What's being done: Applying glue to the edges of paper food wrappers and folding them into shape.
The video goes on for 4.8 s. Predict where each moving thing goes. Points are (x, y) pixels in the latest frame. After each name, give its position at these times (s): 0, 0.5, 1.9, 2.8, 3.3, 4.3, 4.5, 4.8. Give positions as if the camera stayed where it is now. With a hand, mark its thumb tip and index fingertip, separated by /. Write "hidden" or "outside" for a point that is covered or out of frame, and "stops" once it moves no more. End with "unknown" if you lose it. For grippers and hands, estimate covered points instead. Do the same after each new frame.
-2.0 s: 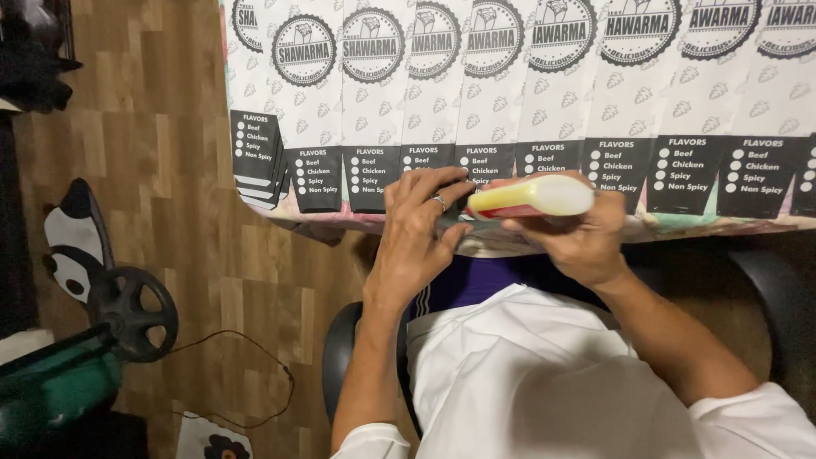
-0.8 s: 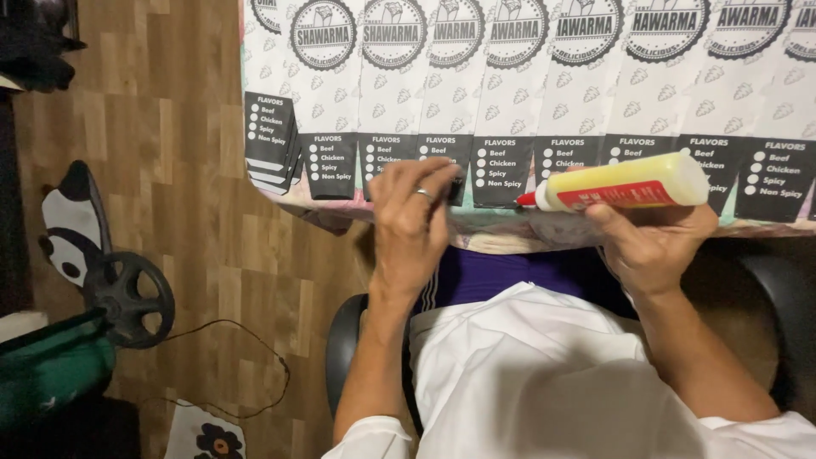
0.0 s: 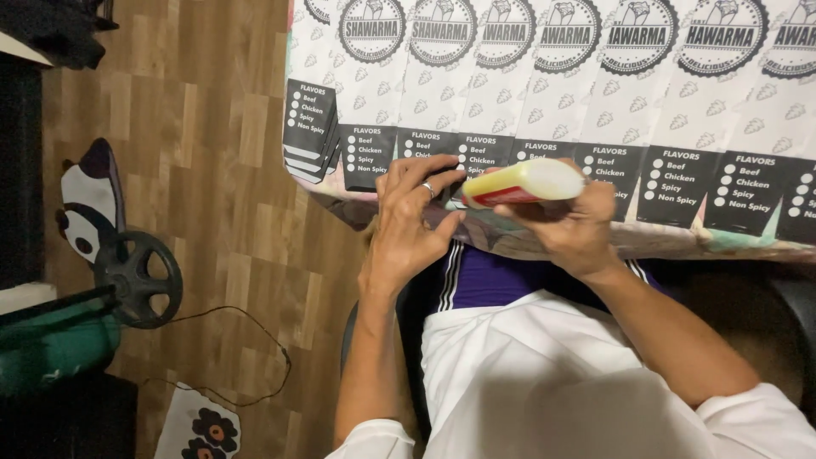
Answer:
white glue bottle with red nozzle: (523, 184) (551, 190) (431, 176) (436, 181) (493, 169) (385, 173) (395, 173) (361, 179)
left hand: (461, 219)/(465, 179) (469, 203)/(466, 178) (401, 216)/(408, 179) (397, 193)/(409, 181) (357, 173)/(365, 164) (360, 201)/(356, 174) (366, 195)/(360, 175) (349, 190)/(359, 174)
right hand: (504, 205)/(519, 183) (532, 211)/(549, 191) (430, 193)/(437, 178) (443, 195)/(452, 180) (496, 182)/(510, 161) (406, 189)/(408, 167) (410, 188)/(416, 167) (383, 192)/(382, 172)

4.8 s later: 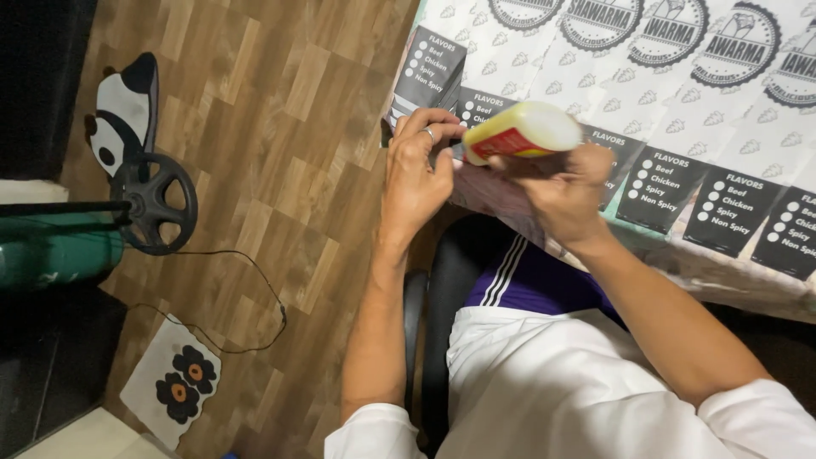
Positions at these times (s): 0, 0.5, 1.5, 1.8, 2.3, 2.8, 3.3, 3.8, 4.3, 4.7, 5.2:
white glue bottle with red nozzle: (520, 134) (595, 128) outside outside stops
left hand: (449, 153)/(467, 138) (424, 150)/(464, 127) outside outside outside outside outside outside outside outside outside
right hand: (495, 161)/(505, 140) (568, 141)/(582, 133) outside outside outside outside outside outside outside outside outside

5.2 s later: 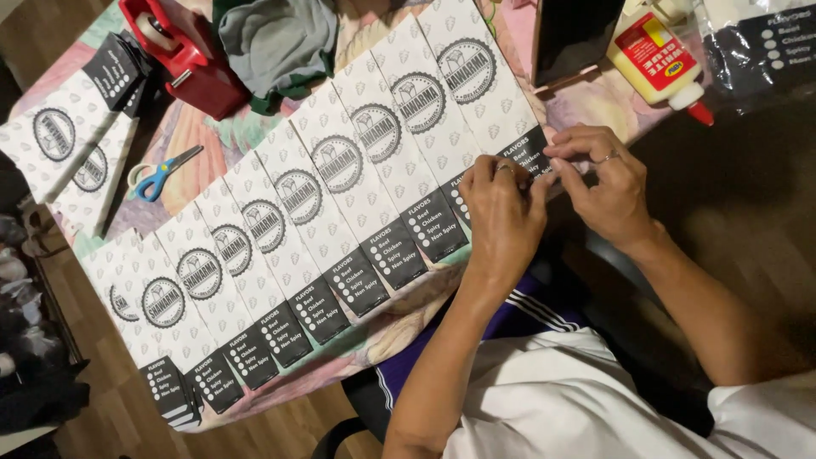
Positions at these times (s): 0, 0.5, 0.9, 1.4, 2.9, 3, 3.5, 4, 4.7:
left hand: (551, 180)/(528, 190) (537, 197)/(522, 191) (542, 183)/(535, 188) (524, 198)/(531, 184) (532, 181)/(529, 181) (518, 220)/(533, 182) (482, 235)/(471, 224) (487, 232)/(482, 229) (485, 223)/(477, 237)
right hand: (550, 155)/(558, 156) (553, 149)/(557, 151) (548, 153)/(552, 150) (548, 156)/(555, 152) (553, 150)/(553, 150) (572, 146)/(559, 148) (498, 219)/(488, 205) (512, 214)/(506, 212) (494, 204)/(510, 206)

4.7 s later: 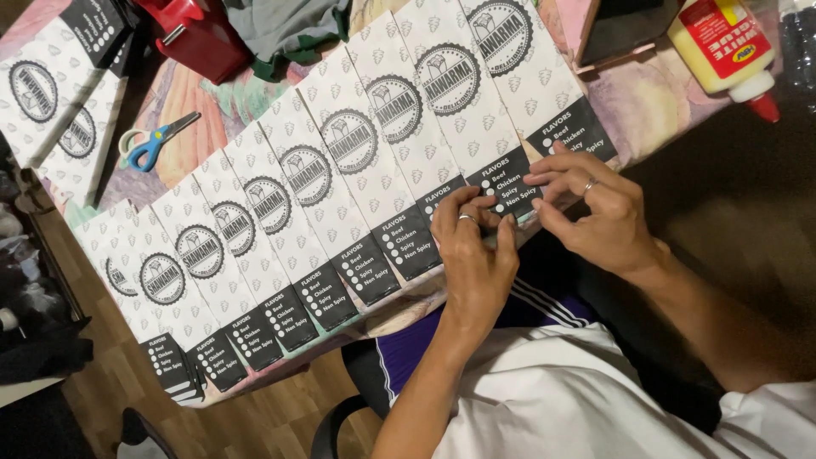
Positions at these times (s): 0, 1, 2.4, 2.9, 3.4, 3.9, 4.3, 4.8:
shawarma paper wrapper: (463, 107) (459, 114) (426, 151) stops
left hand: (507, 215)/(497, 231) (506, 220)/(495, 211) (462, 251)/(450, 241) (465, 252)/(460, 251) (463, 239)/(460, 250) (452, 244)/(444, 235) (463, 238)/(447, 234) (470, 232)/(452, 230)
right hand: (520, 197)/(538, 200) (515, 195)/(528, 182) (481, 245)/(471, 231) (491, 233)/(487, 230) (482, 222)/(493, 229) (483, 215)/(485, 214) (482, 214)/(483, 211) (477, 219)/(479, 211)

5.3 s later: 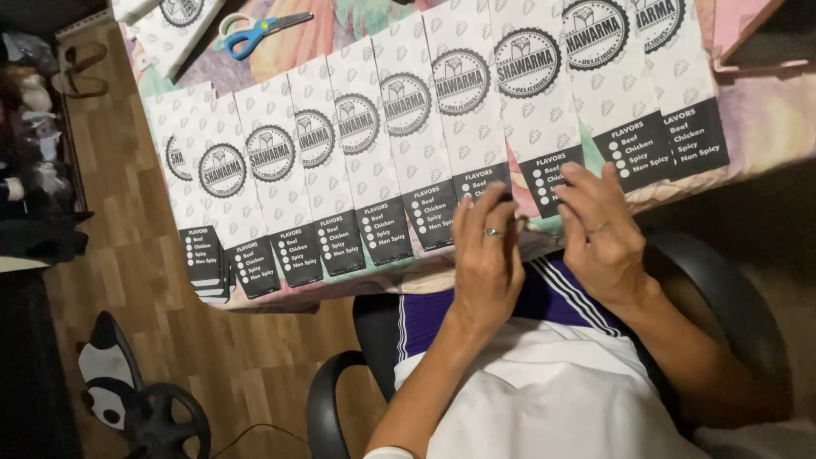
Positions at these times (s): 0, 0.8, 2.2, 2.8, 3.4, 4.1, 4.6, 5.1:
shawarma paper wrapper: (535, 92) (632, 72) stops
shawarma paper wrapper: (467, 110) (466, 109) (507, 102) (504, 101) (505, 101) (507, 105) (572, 79) (573, 77)
shawarma paper wrapper: (411, 129) (411, 129) (411, 129) (411, 129) (411, 129) (409, 130) (463, 117) (485, 101)
left hand: (518, 225)/(518, 207) (487, 238)/(483, 212) (519, 219)/(511, 227) (537, 210)/(512, 208) (514, 218)/(507, 204) (490, 217)/(452, 188) (571, 222)/(511, 173) (513, 236)/(506, 209)
right hand: (559, 200)/(556, 187) (513, 238)/(503, 212) (540, 206)/(557, 213) (542, 198)/(546, 191) (541, 198)/(548, 188) (526, 218)/(518, 194) (580, 197)/(584, 161) (517, 229)/(514, 210)

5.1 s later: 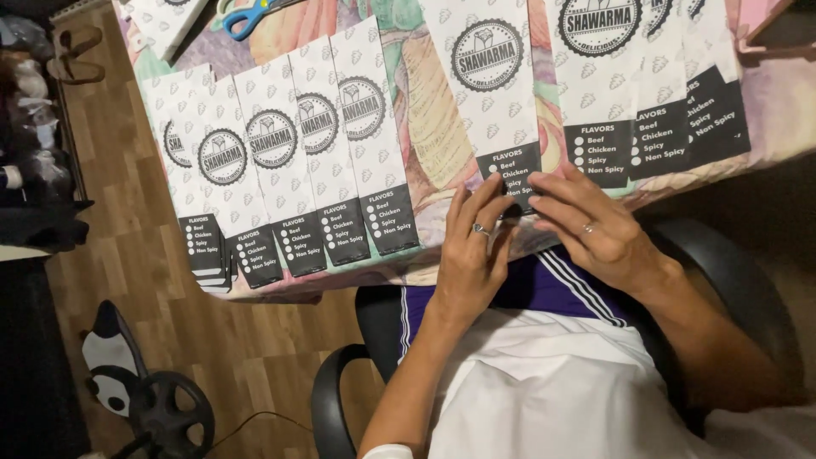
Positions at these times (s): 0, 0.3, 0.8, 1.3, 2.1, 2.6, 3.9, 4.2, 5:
shawarma paper wrapper: (493, 85) (491, 92) (491, 94) (492, 94) (492, 95) (491, 94) (544, 74) stops
shawarma paper wrapper: (369, 133) (369, 133) (369, 133) (369, 133) (369, 133) (369, 133) (424, 112) (438, 112) (442, 114)
left hand: (521, 226)/(515, 198) (513, 225)/(509, 211) (507, 221)/(504, 219) (509, 214)/(499, 219) (504, 208)/(490, 195) (490, 210)/(482, 191) (443, 249)/(436, 214) (464, 235)/(458, 214) (461, 231)/(459, 233)
right hand: (525, 219)/(523, 199) (533, 216)/(529, 207) (539, 211)/(533, 208) (533, 202)/(548, 210) (539, 191)/(541, 191) (535, 190)/(537, 183) (465, 245)/(457, 226) (484, 231)/(482, 217) (490, 221)/(495, 223)

